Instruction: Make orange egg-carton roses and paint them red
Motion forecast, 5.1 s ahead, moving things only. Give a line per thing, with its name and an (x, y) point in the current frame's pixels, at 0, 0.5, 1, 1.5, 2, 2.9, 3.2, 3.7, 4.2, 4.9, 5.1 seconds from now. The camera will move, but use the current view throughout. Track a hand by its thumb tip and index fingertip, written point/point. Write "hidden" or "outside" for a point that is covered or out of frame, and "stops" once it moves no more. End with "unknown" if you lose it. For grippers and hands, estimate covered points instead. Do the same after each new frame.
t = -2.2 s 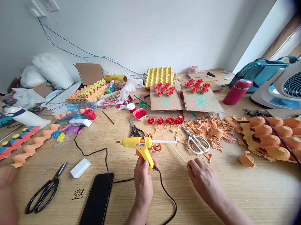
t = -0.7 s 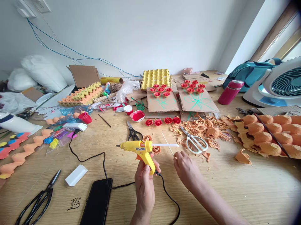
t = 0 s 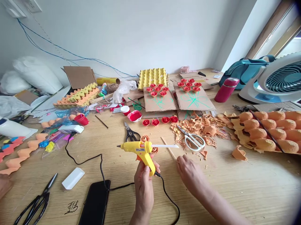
yellow hot glue gun: (140, 151) (145, 151) (150, 151) (154, 150) (162, 148) (205, 137) (200, 133) (198, 137) (196, 140) stops
wooden skewer: (170, 150) (182, 155) (202, 158) (200, 164) (220, 158) (256, 162) stops
left hand: (147, 163)/(153, 157) (151, 164)/(157, 159) (155, 165)/(160, 159) (159, 165)/(164, 160) (167, 164)/(171, 161) (213, 149)/(204, 150) (210, 145)/(202, 148) (219, 161)/(207, 148) (215, 165)/(207, 148) (153, 156)/(153, 145) (155, 154)/(154, 142)
right hand: (177, 165)/(178, 158) (193, 167)/(193, 172) (208, 170)/(208, 176) (218, 170)/(218, 176) (231, 167)/(228, 171) (209, 151)/(195, 152) (208, 146)/(198, 149) (205, 147)/(199, 148) (207, 147)/(202, 146) (215, 147)/(210, 144) (212, 149)/(207, 147)

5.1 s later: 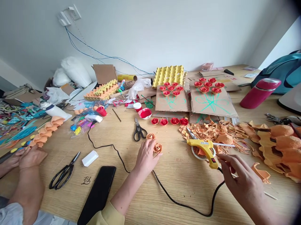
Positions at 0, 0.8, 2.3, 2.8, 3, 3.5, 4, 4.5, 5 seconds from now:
orange egg-carton rose: (158, 148) (165, 136) stops
small orange egg-carton cup: (262, 174) (262, 174) (182, 168) (183, 169) (183, 170) (178, 164) (176, 161) (174, 160) (169, 155)
larger orange egg-carton cup: (224, 139) (224, 139) (224, 139) (224, 139) (224, 139) (224, 139) (226, 137) (229, 136) (230, 146)
left hand: (158, 153)/(158, 141) (164, 138)/(166, 130) (182, 176)/(182, 159) (184, 173)/(183, 165) (185, 174)/(184, 165) (181, 171)/(178, 161) (175, 167)/(176, 161) (175, 165)/(173, 164) (168, 159)/(163, 150)
right hand: (221, 161)/(216, 157) (226, 170)/(216, 164) (187, 178)/(183, 181) (188, 173)/(187, 176) (188, 173)/(188, 178) (222, 148)/(222, 153) (227, 136)/(230, 132) (231, 134)/(232, 131) (238, 140)/(226, 139)

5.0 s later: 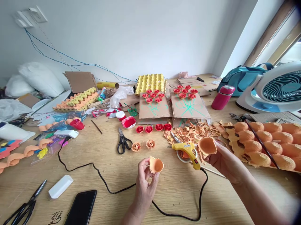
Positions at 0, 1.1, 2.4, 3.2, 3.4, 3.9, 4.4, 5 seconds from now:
small orange egg-carton cup: (156, 165) (152, 163) (148, 159) stops
larger orange egg-carton cup: (207, 147) (168, 174) (164, 165) (164, 165) (164, 165) (164, 165) (165, 165) (162, 157)
left hand: (155, 170)/(150, 161) (149, 169)/(146, 156) (139, 150)/(141, 141) (150, 148)/(152, 140) (151, 145)/(154, 138) (150, 143)/(152, 137) (152, 162)/(154, 157) (150, 162)/(154, 158)
right hand: (212, 141)/(203, 141) (169, 170)/(167, 172) (188, 156)/(191, 148) (190, 154)/(189, 147) (191, 153)/(190, 146) (189, 155)/(191, 148) (174, 171)/(167, 170) (171, 173)/(163, 166)

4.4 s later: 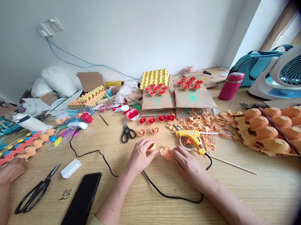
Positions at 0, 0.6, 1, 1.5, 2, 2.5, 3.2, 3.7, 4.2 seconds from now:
yellow hot glue gun: (193, 137) (193, 137) (193, 137) (193, 137) (191, 136) (191, 136) (194, 132) (186, 131) (163, 145)
larger orange egg-carton cup: (166, 153) (164, 145) stops
left hand: (154, 149)/(156, 144) (151, 150)/(155, 145) (151, 151)/(154, 143) (149, 151)/(154, 142) (151, 151)/(153, 142) (149, 151)/(154, 142) (148, 150)/(150, 140) (151, 150)/(155, 144) (177, 169)/(176, 162)
right hand: (175, 157)/(168, 156) (172, 160)/(165, 153) (178, 158)/(171, 156) (176, 165)/(171, 168) (196, 145)/(192, 143) (193, 144)/(197, 137) (197, 140)/(199, 132) (189, 144)/(193, 135) (167, 168)/(170, 149)

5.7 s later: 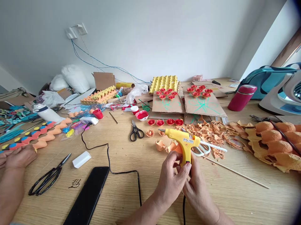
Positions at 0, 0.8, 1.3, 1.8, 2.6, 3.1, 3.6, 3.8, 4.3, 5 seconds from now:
yellow hot glue gun: (183, 141) (129, 126) (130, 131) (131, 134) stops
small bowl of red paint: (142, 116) (142, 116) (142, 116) (142, 116) (143, 115) (143, 115) (141, 115) (139, 115) (152, 142) (197, 178)
left hand: (188, 163)/(188, 161) (137, 132)/(135, 135) unknown
right hand: (180, 166)/(184, 147) (174, 179)/(169, 160) (172, 186)/(158, 175) (169, 187)/(158, 179) (169, 187)/(159, 182) unknown

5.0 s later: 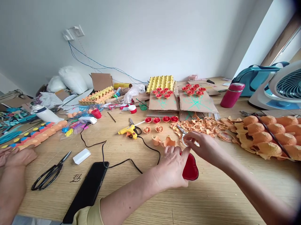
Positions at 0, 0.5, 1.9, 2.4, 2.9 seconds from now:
small orange egg-carton cup: (157, 141) (158, 141) (172, 130) hidden hidden
larger orange egg-carton cup: (169, 142) (171, 140) (173, 130) hidden hidden
left hand: (187, 184)/(190, 151) (158, 147)/(158, 138) (162, 142)/(160, 130) (164, 150)/(168, 142) (158, 152)/(163, 146)
right hand: (185, 139)/(183, 140) (167, 137)/(167, 132) (172, 130)/(173, 125) unknown

